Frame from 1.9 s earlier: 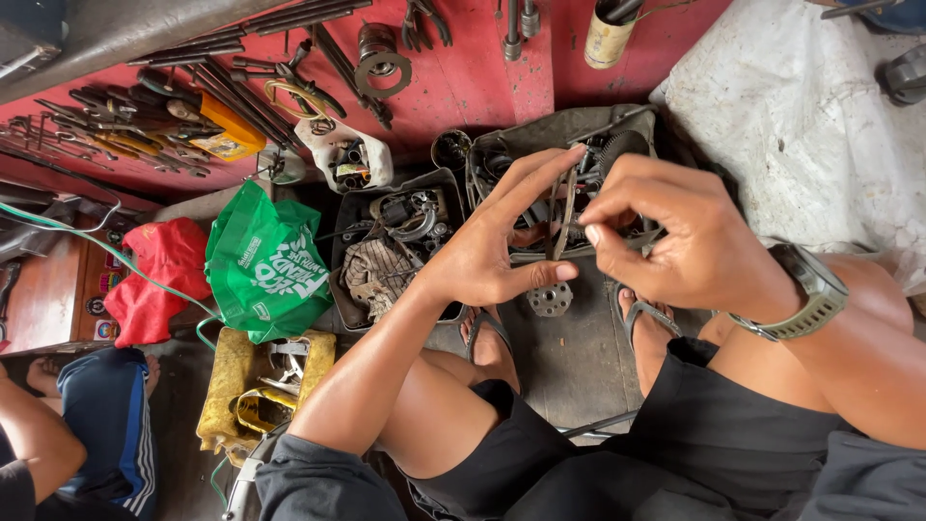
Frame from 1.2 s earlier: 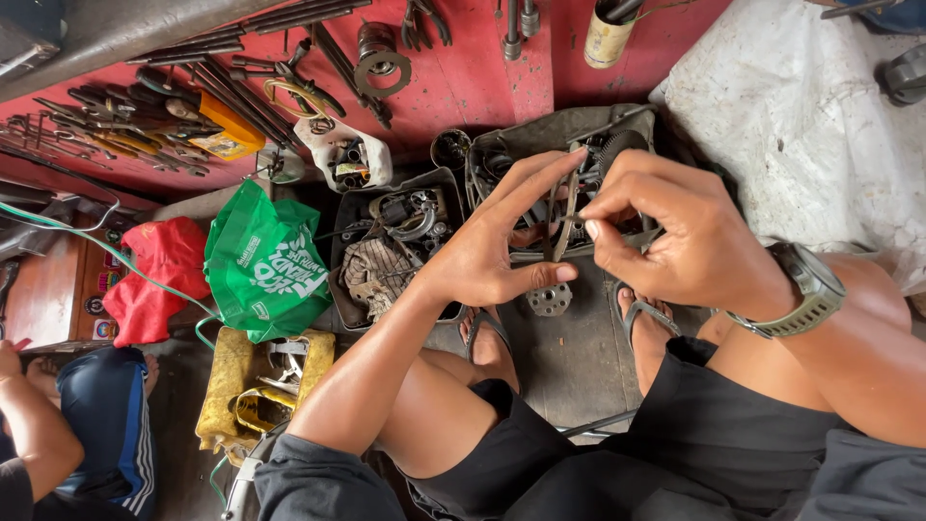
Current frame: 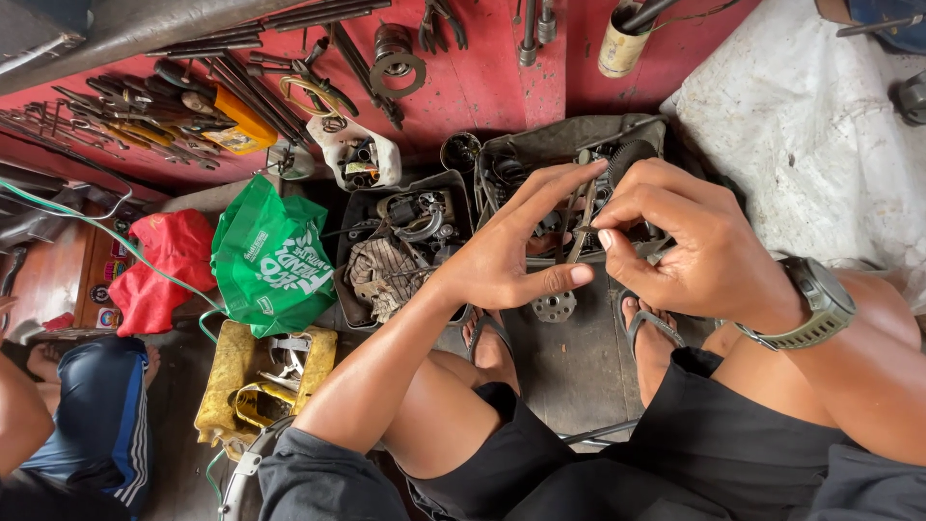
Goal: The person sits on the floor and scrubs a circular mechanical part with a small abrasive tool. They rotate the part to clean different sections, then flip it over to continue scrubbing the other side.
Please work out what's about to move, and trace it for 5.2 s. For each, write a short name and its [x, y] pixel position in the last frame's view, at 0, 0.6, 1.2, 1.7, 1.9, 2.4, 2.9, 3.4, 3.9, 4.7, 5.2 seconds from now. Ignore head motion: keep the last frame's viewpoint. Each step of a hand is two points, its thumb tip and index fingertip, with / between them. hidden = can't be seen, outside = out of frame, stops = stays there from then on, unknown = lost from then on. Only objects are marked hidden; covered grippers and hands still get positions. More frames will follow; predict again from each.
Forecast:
left hand: [588, 277]/[597, 168] [586, 274]/[593, 163] [589, 275]/[592, 159] [588, 272]/[588, 152] [590, 271]/[586, 154] [590, 275]/[588, 153] [594, 273]/[591, 147] stops
right hand: [612, 241]/[605, 229] [609, 248]/[600, 239] [612, 244]/[602, 232] [609, 249]/[597, 236] [606, 243]/[600, 233] [618, 236]/[608, 223] [620, 232]/[611, 218] [611, 235]/[602, 222] [610, 235]/[604, 224] [618, 224]/[613, 216] [617, 231]/[612, 222]

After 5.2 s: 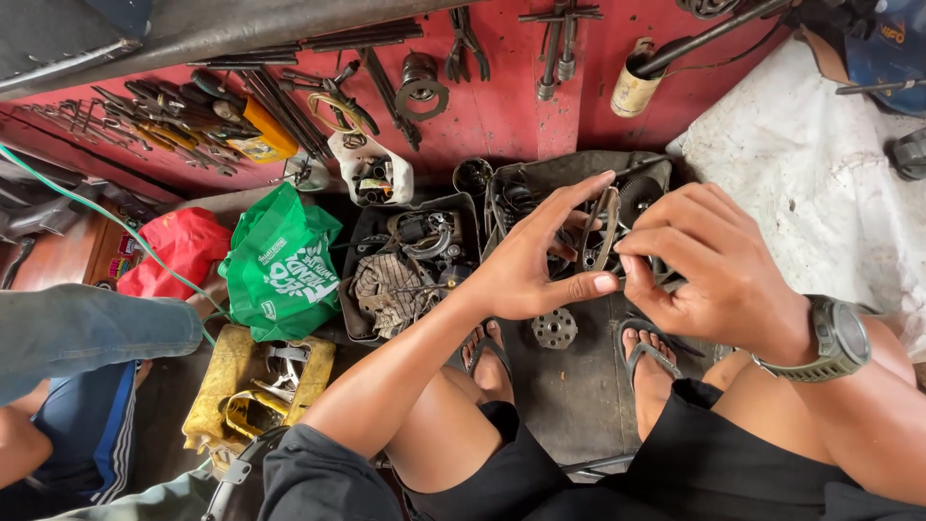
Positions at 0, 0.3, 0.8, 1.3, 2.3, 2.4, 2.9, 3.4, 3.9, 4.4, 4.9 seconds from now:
small scraping tool with dark green handle: [658, 266] [664, 256] [665, 256] [662, 261] [664, 269] [674, 259] [676, 260] [669, 271] [667, 277] [671, 273] [677, 264]
right hand: [631, 258]/[628, 249] [637, 247]/[635, 240] [637, 244]/[635, 239] [635, 249]/[632, 242] [638, 252]/[632, 246] [645, 243]/[638, 236] [648, 243]/[642, 234] [641, 251]/[637, 247] [638, 252]/[635, 251] [643, 249]/[637, 247] [644, 240]/[640, 239]

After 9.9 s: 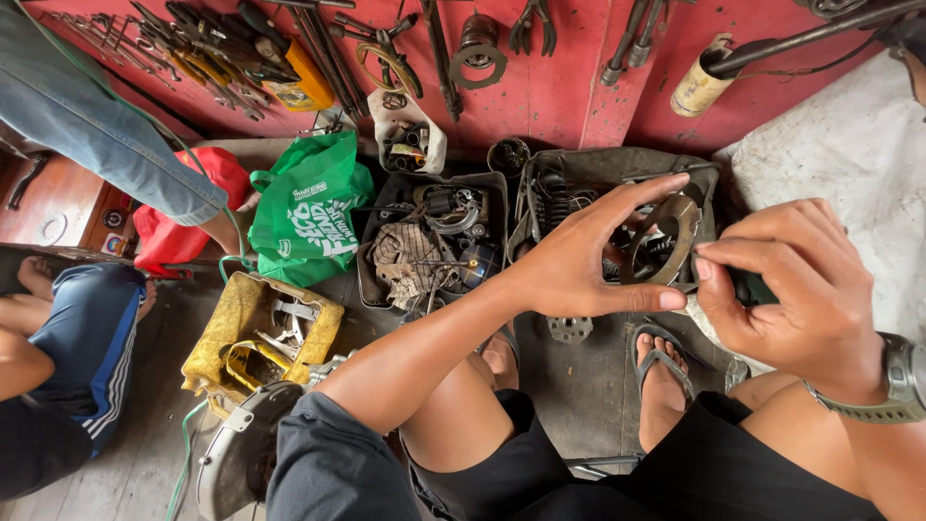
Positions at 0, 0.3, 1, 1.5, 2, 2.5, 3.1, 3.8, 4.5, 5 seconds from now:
small scraping tool with dark green handle: [748, 284] [746, 283] [750, 281] [737, 290] [737, 292] [746, 285] [747, 285] [733, 295] [749, 280] [741, 288]

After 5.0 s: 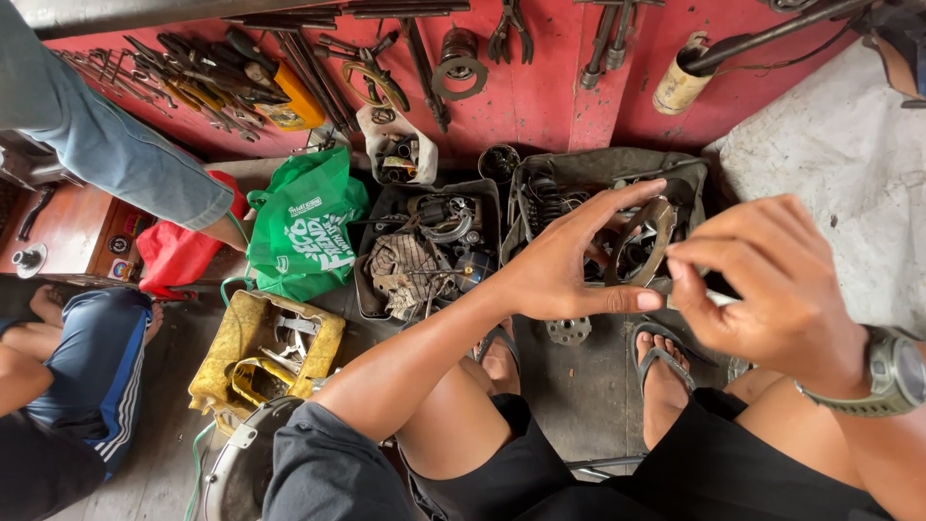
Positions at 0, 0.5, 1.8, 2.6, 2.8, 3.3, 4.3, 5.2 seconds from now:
small scraping tool with dark green handle: [719, 282] [708, 288] [724, 278] [731, 270] [735, 261] [723, 280] [722, 282] [718, 292]
right hand: [681, 255]/[677, 256] [674, 262]/[672, 263] [688, 250]/[684, 250] [692, 247]/[691, 247] [695, 240]/[695, 236] [682, 256]/[679, 252] [684, 256]/[682, 256] [679, 268]/[676, 267]

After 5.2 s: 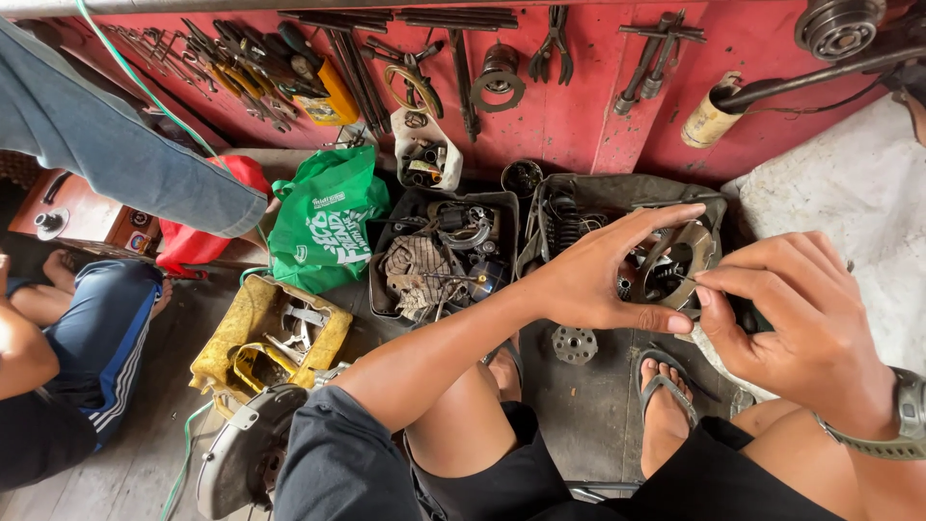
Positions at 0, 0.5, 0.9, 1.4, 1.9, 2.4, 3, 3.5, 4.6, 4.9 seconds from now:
thin metal clutch ring: [677, 268] [673, 268] [674, 268] [673, 269] [673, 269] [673, 266] [670, 265] [671, 265] [670, 267] [657, 267]
left hand: [677, 330]/[698, 208] [672, 332]/[695, 210] [669, 333]/[696, 213] [671, 335]/[696, 214] [671, 333]/[695, 214] [672, 328]/[695, 210] [669, 328]/[691, 211] [670, 327]/[690, 210] [668, 327]/[686, 208] [661, 334]/[673, 208]
right hand: [708, 286]/[707, 283] [718, 278]/[718, 277] [706, 285]/[706, 282] [708, 289]/[708, 284] [705, 289]/[702, 286] [716, 277]/[713, 276] [705, 284]/[703, 281] [716, 273]/[717, 273] [720, 271]/[719, 269] [710, 273]/[705, 271]

